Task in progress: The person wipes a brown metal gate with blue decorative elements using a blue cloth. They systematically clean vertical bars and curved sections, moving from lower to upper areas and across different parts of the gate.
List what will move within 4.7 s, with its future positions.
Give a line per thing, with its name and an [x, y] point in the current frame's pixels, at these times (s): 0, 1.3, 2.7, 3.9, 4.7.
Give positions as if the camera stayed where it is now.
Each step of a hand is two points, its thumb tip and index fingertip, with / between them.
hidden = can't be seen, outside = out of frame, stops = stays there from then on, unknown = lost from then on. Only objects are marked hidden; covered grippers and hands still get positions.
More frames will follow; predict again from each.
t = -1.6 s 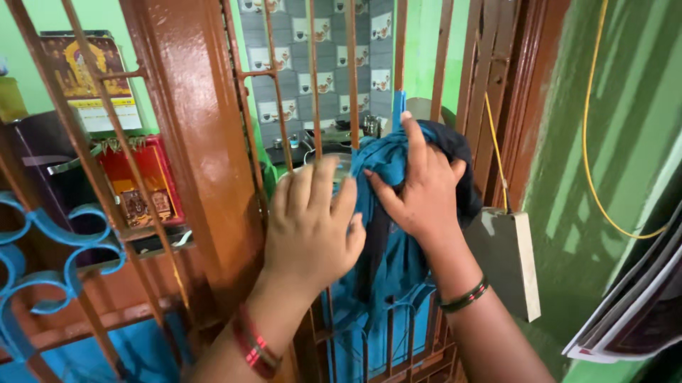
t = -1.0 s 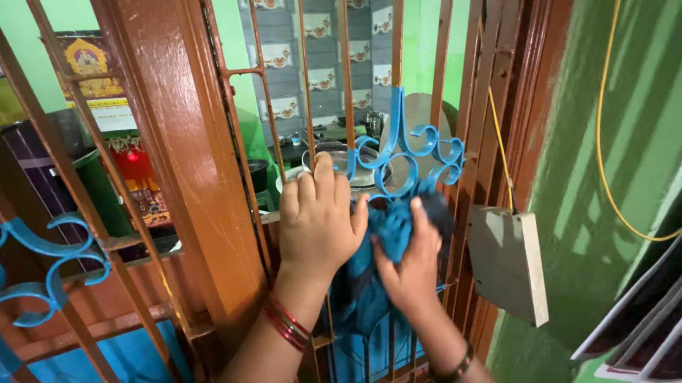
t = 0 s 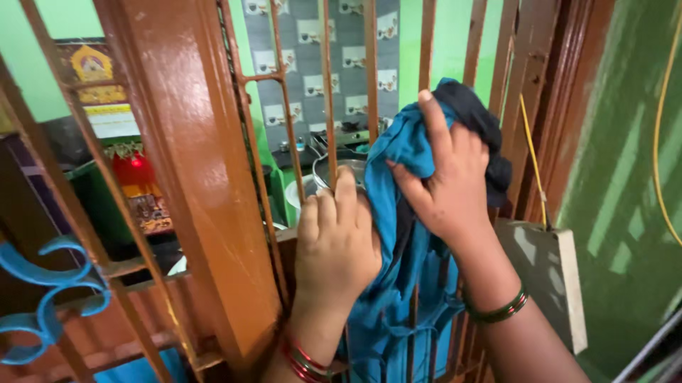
blue and dark navy cloth: [416, 181] [454, 193] [468, 243] [424, 284] [442, 286]
left hand: [365, 217]/[349, 190] [391, 214]/[362, 199] [399, 208]/[365, 191] [394, 215]/[363, 193] [391, 218]/[361, 198]
right hand: [393, 166]/[429, 97] [442, 175]/[498, 132] [442, 237]/[492, 195] [399, 297]/[427, 264] [442, 270]/[462, 214]

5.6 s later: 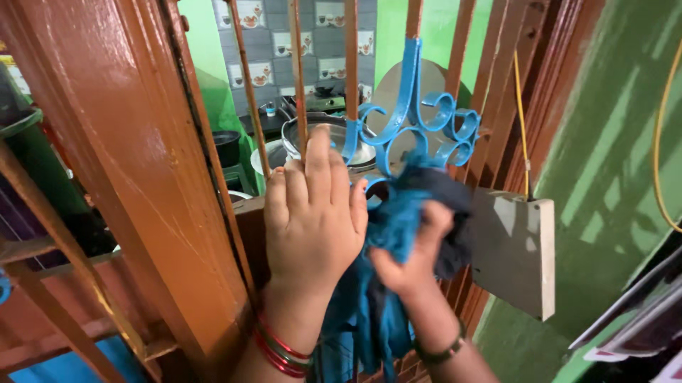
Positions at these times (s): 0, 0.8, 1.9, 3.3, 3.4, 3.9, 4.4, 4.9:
blue and dark navy cloth: [400, 239] [387, 292] [378, 296] [183, 245] [157, 191] outside [176, 169] [193, 328]
left hand: [358, 180]/[324, 150] [343, 286]/[331, 266] [340, 322]/[336, 307] [104, 289]/[59, 226] [29, 238]/outside [65, 168]/outside [198, 346]/[95, 264] outside/[100, 375]
right hand: [377, 244]/[420, 206] [370, 316]/[392, 269] [355, 316]/[364, 289] [142, 254]/[152, 206] [109, 197]/[93, 126] outside [131, 204]/[136, 146] [163, 381]/[196, 288]

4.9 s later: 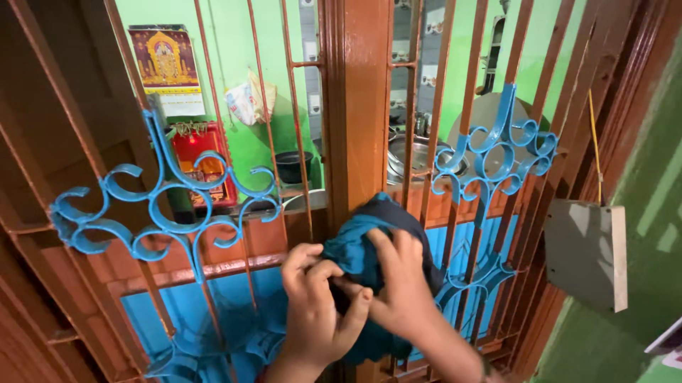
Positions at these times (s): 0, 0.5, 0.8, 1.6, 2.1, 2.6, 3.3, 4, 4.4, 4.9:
blue and dark navy cloth: [373, 250] [386, 279] [363, 310] [363, 240] [352, 212] [344, 66] [340, 52] [351, 218] [353, 266] [361, 307]
left hand: [364, 289]/[333, 263] [360, 266]/[366, 249] [357, 260]/[364, 260] [317, 203]/[290, 183] [282, 172]/[272, 168] [300, 127]/[266, 97] [287, 159]/[256, 108] [307, 255]/[285, 231] [318, 294]/[293, 273] [321, 331]/[304, 317]
right hand: [346, 285]/[371, 230] [397, 317]/[368, 239] [412, 295]/[376, 261] [464, 161]/[462, 135] [299, 236]/[315, 179] [306, 58]/outside [311, 48]/outside [322, 231]/[323, 188] [330, 283]/[331, 242] [337, 332]/[341, 295]

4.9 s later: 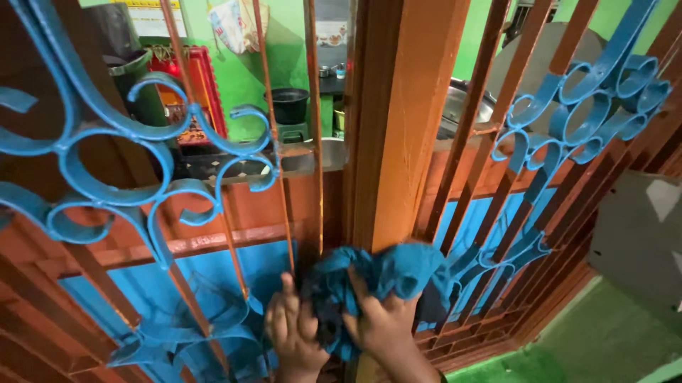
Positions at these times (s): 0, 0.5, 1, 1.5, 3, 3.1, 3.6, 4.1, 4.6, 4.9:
blue and dark navy cloth: [375, 285] [382, 336] [411, 257] [416, 257] [364, 278] [352, 284] [342, 274] [343, 274] [343, 279] [341, 292]
left hand: [327, 311]/[307, 294] [333, 312]/[321, 293] [333, 324]/[324, 310] [377, 281]/[360, 248] [305, 303]/[283, 300] [295, 302]/[273, 298] [300, 308]/[280, 276] [299, 303]/[281, 270] [302, 304]/[284, 271] [320, 311]/[287, 272]
right hand: [344, 310]/[352, 271] [360, 367]/[360, 333] [391, 268]/[414, 227] [387, 265]/[397, 235] [334, 306]/[350, 268] [316, 301]/[334, 256] [318, 288]/[317, 266] [312, 287]/[321, 260] [310, 286]/[323, 260] [320, 295]/[338, 288]

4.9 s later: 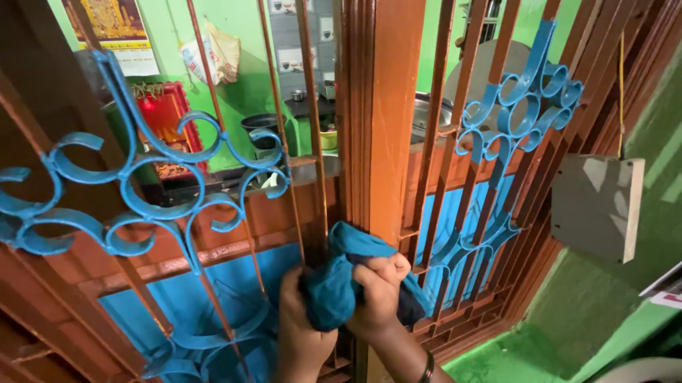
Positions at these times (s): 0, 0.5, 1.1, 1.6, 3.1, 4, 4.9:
blue and dark navy cloth: [352, 279] [368, 304] [401, 275] [416, 215] [415, 293] [440, 260] [458, 284]
left hand: [334, 299]/[302, 268] [363, 319]/[305, 270] [357, 292]/[299, 268] [412, 255]/[375, 224] [416, 320]/[387, 285] [399, 316]/[382, 294] [397, 307]/[382, 293]
right hand: [334, 283]/[350, 273] [362, 310]/[367, 301] [385, 274]/[403, 244] [402, 213]/[409, 186] [400, 303]/[422, 280] [453, 252]/[447, 241] [497, 270]/[492, 248]

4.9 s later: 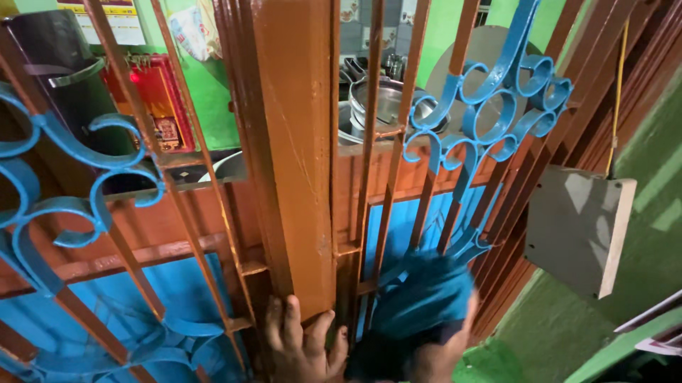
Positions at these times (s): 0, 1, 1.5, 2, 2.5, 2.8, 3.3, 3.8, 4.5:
blue and dark navy cloth: [413, 309] [423, 292] [457, 262] [441, 283] [493, 261] [465, 265] [452, 296] [443, 295] [429, 317]
left hand: [342, 328]/[326, 311] [340, 317]/[328, 315] [338, 315]/[327, 316] [338, 314]/[325, 315] [338, 315]/[324, 316] [339, 315]/[325, 315] [341, 315]/[327, 317] [389, 313]/[385, 300] [392, 329]/[392, 322]
right hand: [459, 298]/[459, 269] [420, 304]/[438, 282] [460, 255]/[482, 231] [450, 264]/[469, 245] [514, 248]/[532, 225] [460, 252]/[481, 236] [457, 299]/[464, 280] [450, 271]/[466, 261] [398, 319]/[413, 315]

